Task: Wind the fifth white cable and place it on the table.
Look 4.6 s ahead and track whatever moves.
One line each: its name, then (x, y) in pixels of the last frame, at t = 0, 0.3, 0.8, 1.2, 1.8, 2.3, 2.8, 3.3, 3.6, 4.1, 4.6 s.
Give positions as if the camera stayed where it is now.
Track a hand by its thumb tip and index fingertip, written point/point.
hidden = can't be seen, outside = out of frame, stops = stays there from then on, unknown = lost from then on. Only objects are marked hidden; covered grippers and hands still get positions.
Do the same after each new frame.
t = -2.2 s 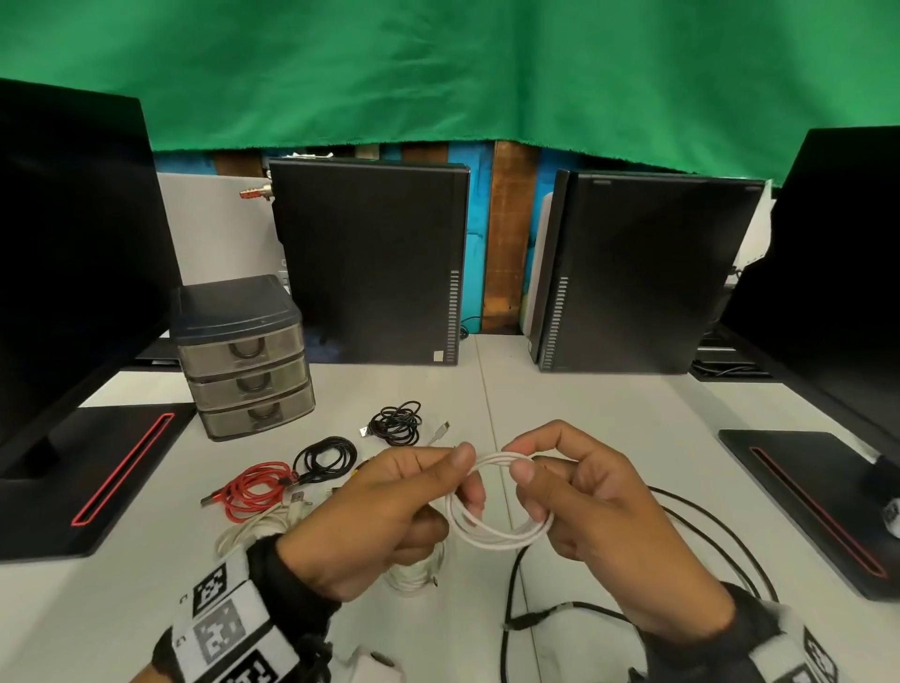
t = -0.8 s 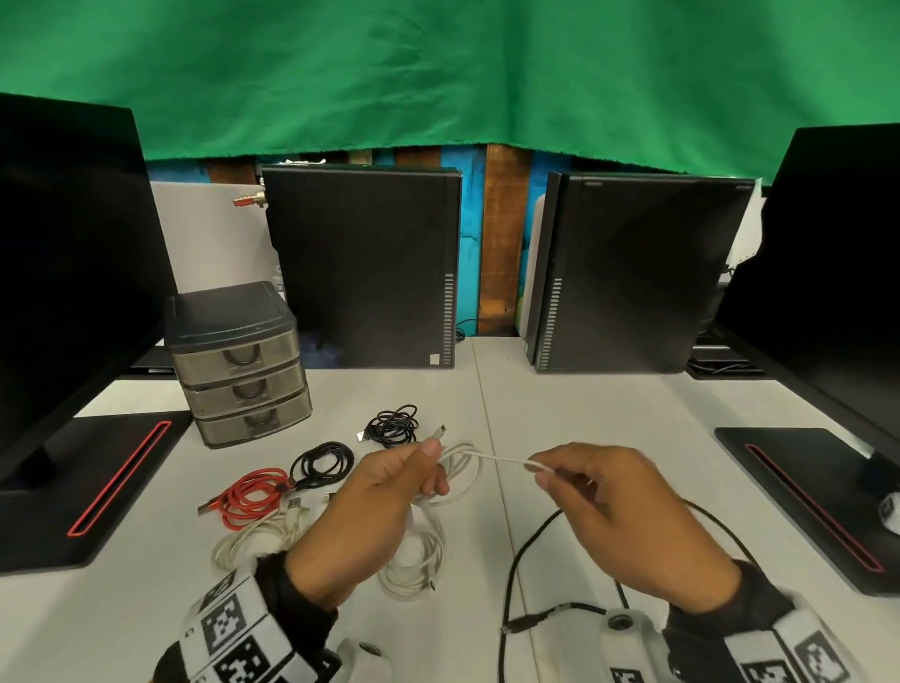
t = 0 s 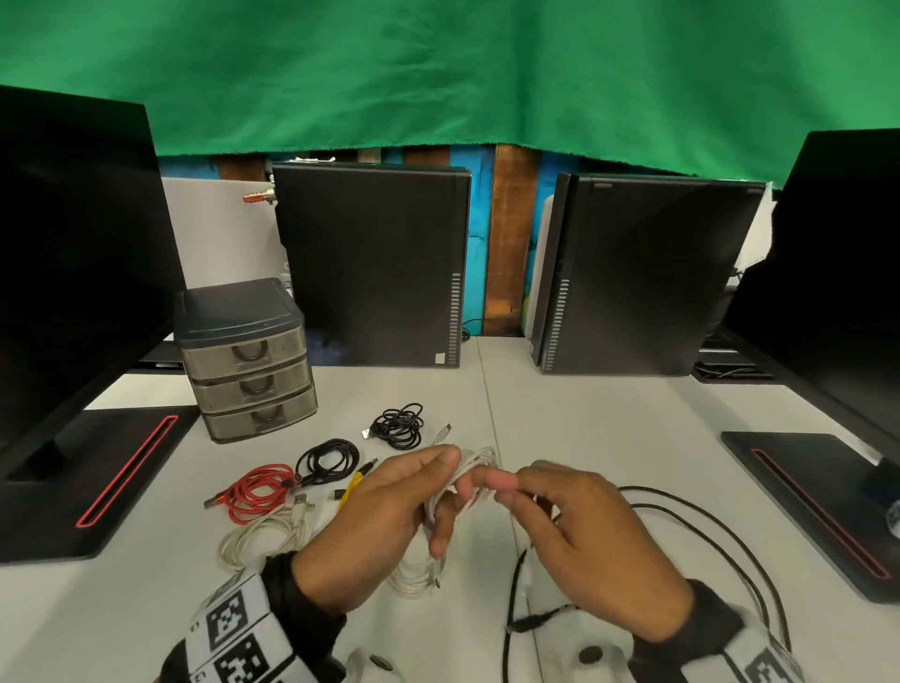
white USB cable: (472, 479) (465, 485) (465, 472) (493, 501) (477, 493) (497, 514) (452, 485) (456, 495) (453, 495) (438, 480) (437, 487)
left hand: (459, 449)/(460, 498) (448, 439)/(435, 483) (433, 420)/(422, 468) (461, 452)/(500, 491) (446, 426)/(444, 491) (487, 472)/(465, 517) (448, 428)/(422, 496) (468, 450)/(435, 508) (460, 442)/(418, 500) (425, 412)/(408, 465) (427, 436)/(397, 488)
right hand: (505, 492)/(482, 506) (517, 490)/(512, 510) (499, 483)/(482, 483) (505, 514)/(466, 489) (487, 541)/(439, 489) (452, 533)/(482, 558) (447, 529)/(464, 467) (453, 553)/(448, 540) (440, 566)/(425, 559) (413, 569)/(409, 522) (444, 537)/(440, 533)

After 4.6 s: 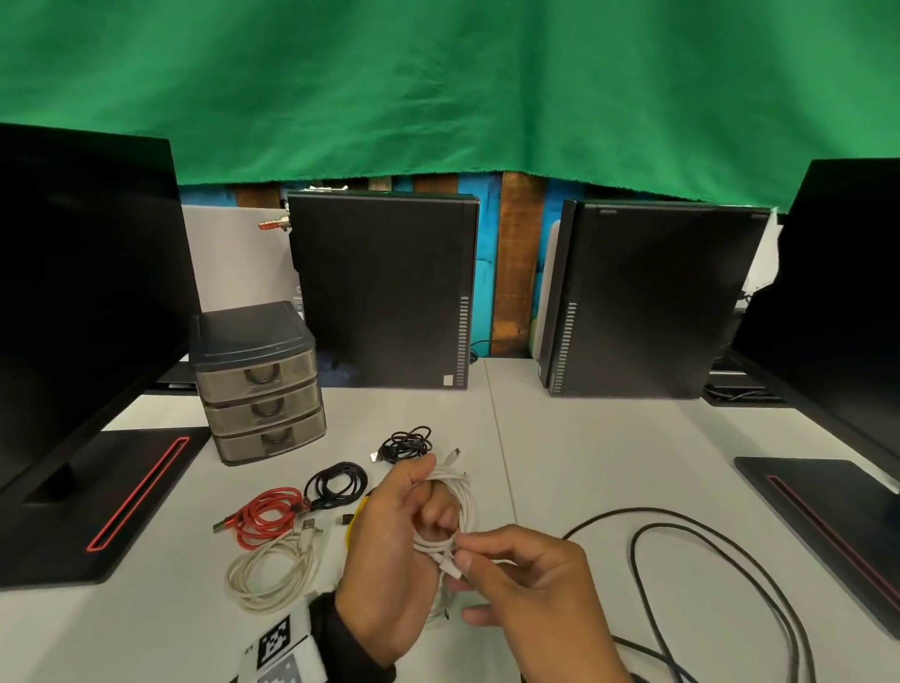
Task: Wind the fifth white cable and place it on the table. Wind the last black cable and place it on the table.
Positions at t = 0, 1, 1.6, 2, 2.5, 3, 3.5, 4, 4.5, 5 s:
white USB cable: (447, 515) (488, 523) stops
long black braided cable: (669, 580) (669, 580) (656, 627) (658, 562) (569, 572) (614, 583) (561, 569) (598, 564) (603, 554) (548, 537)
left hand: (437, 463)/(408, 516) (426, 456)/(438, 467) (566, 640)/(569, 611) (564, 538)/(556, 543) (530, 529)/(560, 560) (481, 463)/(479, 500) (532, 535)/(562, 588) (485, 474)/(497, 469) (517, 540)/(525, 544) (513, 498)/(518, 511)
right hand: (454, 566)/(451, 564) (540, 507)/(533, 509) (595, 522)/(588, 533) (588, 542)/(583, 566) (564, 540)/(533, 528) (500, 625)/(469, 608) (593, 511)/(557, 507) (488, 626)/(455, 565) (539, 648)/(513, 623) (604, 594)/(572, 540)

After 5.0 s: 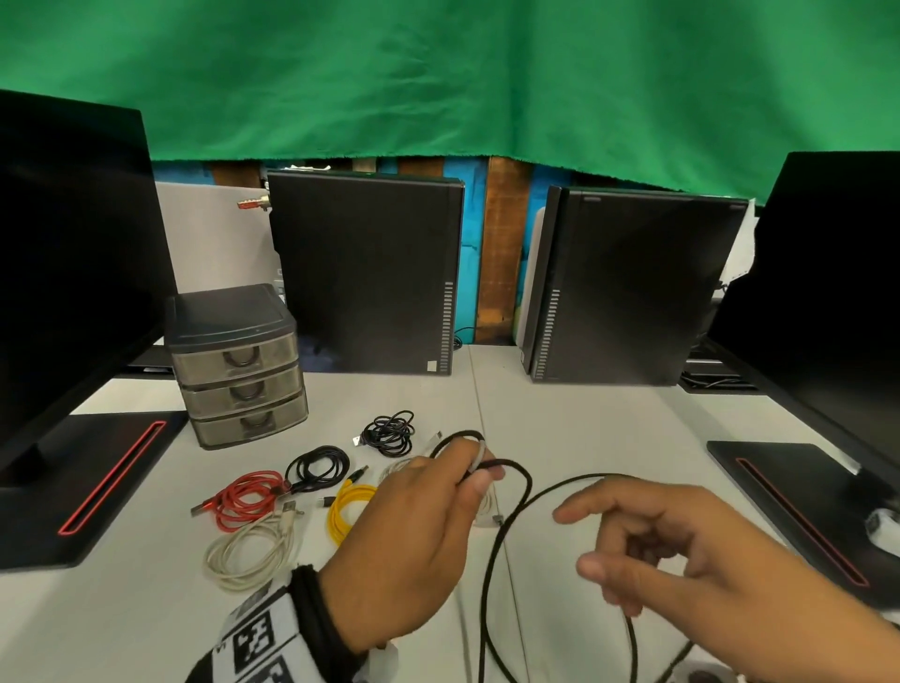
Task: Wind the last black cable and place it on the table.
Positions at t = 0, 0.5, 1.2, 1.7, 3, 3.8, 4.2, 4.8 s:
long black braided cable: (523, 507) (551, 503) (583, 513) (573, 519) (530, 530) (528, 542) (456, 447) (530, 533)
left hand: (492, 475)/(497, 488) (470, 430)/(470, 485) (488, 480)/(516, 454) (459, 530)/(457, 582) (509, 505)/(577, 535) (509, 517)/(550, 568) (424, 417)/(483, 406) (523, 537)/(544, 573)
right hand: (578, 563)/(548, 513) (533, 510)/(500, 502) (494, 570)/(471, 579) (657, 491)/(647, 480) (593, 493)/(555, 484) (562, 535)/(546, 530) (471, 569)/(437, 562) (572, 503)/(540, 496)

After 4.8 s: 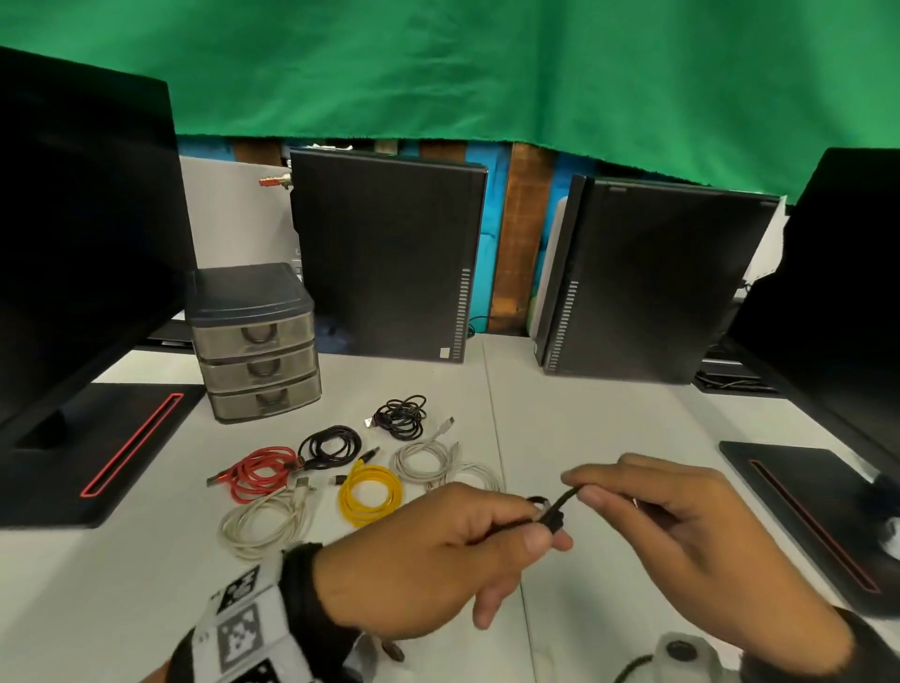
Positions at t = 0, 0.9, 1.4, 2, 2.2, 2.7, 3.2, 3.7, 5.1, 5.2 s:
long black braided cable: (546, 518) (479, 437) (503, 471) (481, 469) (553, 591) (457, 427) (523, 542) (451, 416) (444, 454) (469, 482)
left hand: (539, 521)/(557, 559) (500, 459)/(487, 485) (484, 429)/(551, 471) (505, 484)/(481, 520) (541, 534)/(576, 609) (427, 381)/(492, 393) (513, 484)/(558, 568) (451, 399)/(496, 406) (454, 442)/(444, 489) (485, 457)/(488, 510)
right hand: (590, 491)/(557, 483) (507, 571)/(481, 559) (525, 500)/(491, 511) (519, 559)/(508, 551) (614, 542)/(576, 535) (411, 600)/(415, 564) (563, 501)/(541, 516) (446, 598)/(430, 547) (707, 565)/(635, 445) (606, 607)/(567, 494)

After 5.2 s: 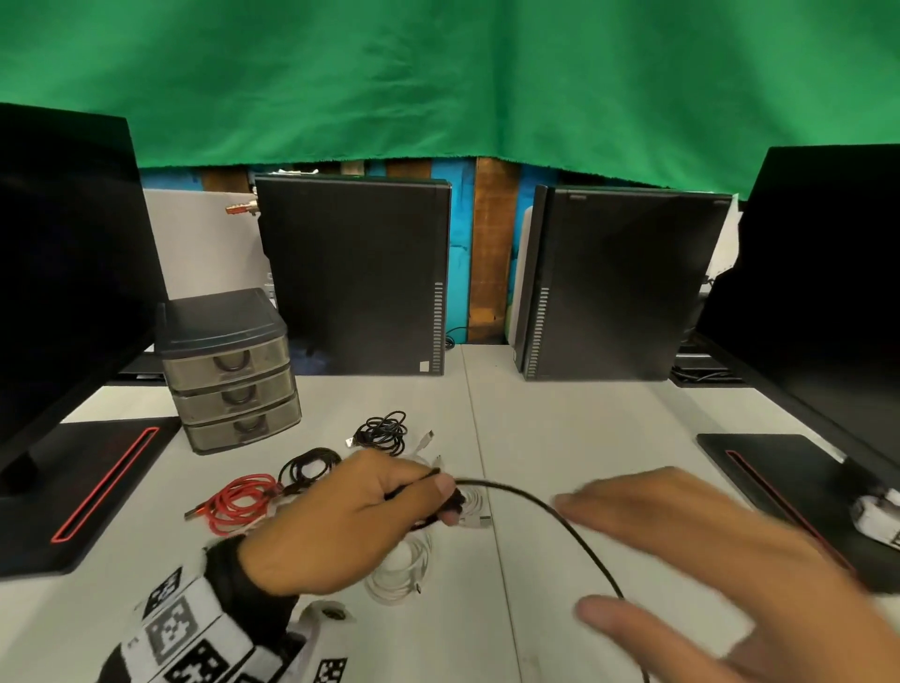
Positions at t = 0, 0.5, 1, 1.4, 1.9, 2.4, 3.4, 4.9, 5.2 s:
long black braided cable: (439, 497) (419, 466) (438, 448) (463, 546) (458, 542) (468, 557) (460, 533) (473, 492) (454, 474)
left hand: (452, 470)/(460, 523) (396, 401)/(451, 454) (454, 465)/(463, 494) (501, 541)/(490, 571) (417, 426)/(453, 538) (464, 450)/(448, 557) (447, 475)/(445, 544) (462, 478)/(467, 477) (445, 471)/(444, 469)
right hand: (554, 612)/(519, 503) (527, 504)/(499, 469) (473, 577)/(450, 568) (547, 514)/(523, 496) (512, 524)/(492, 538) (512, 551)/(471, 544) (439, 594)/(452, 591) (499, 491)/(498, 484) (479, 467)/(476, 466)

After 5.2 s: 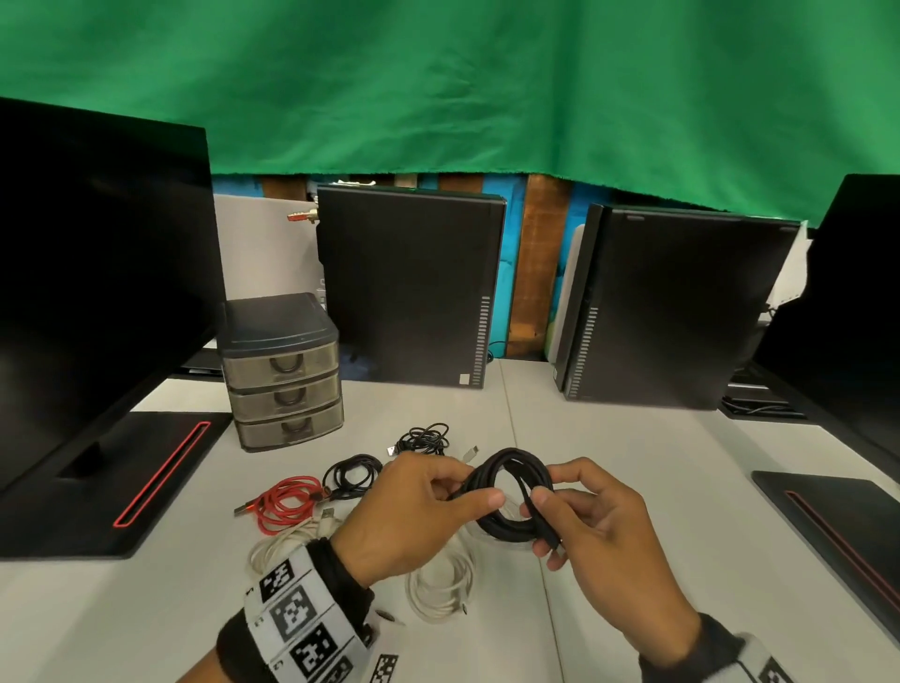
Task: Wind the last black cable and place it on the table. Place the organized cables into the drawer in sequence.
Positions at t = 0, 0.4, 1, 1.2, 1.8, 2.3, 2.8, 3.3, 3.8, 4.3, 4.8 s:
long black braided cable: (510, 496) (461, 366) (379, 331) (378, 344) (393, 384) (392, 365) (380, 354) (290, 364) (273, 367) hidden hidden
small translucent plastic drawer: (283, 365) (283, 365) (292, 361) (289, 363) (280, 361) (278, 358) (284, 365) (261, 380) (268, 382) (277, 365) (282, 356)
left hand: (502, 491)/(499, 489) (313, 348)/(326, 366) (343, 382)/(320, 363) (329, 402)/(309, 380) (285, 354)/(241, 380) (301, 368)/(292, 363) (294, 374)/(292, 377) (287, 392)/(291, 402) (290, 400)/(300, 390) (300, 381)/(294, 362) (310, 379)/(295, 358)
right hand: (537, 490)/(533, 489) (486, 357)/(488, 357) (399, 318)/(403, 319) (400, 332)/(402, 336) (416, 371)/(415, 373) (413, 354)/(414, 355) (402, 344)/(401, 344) (305, 337)/(314, 348) (283, 372)/(282, 357) (304, 350)/(303, 345) (361, 350)/(357, 355)

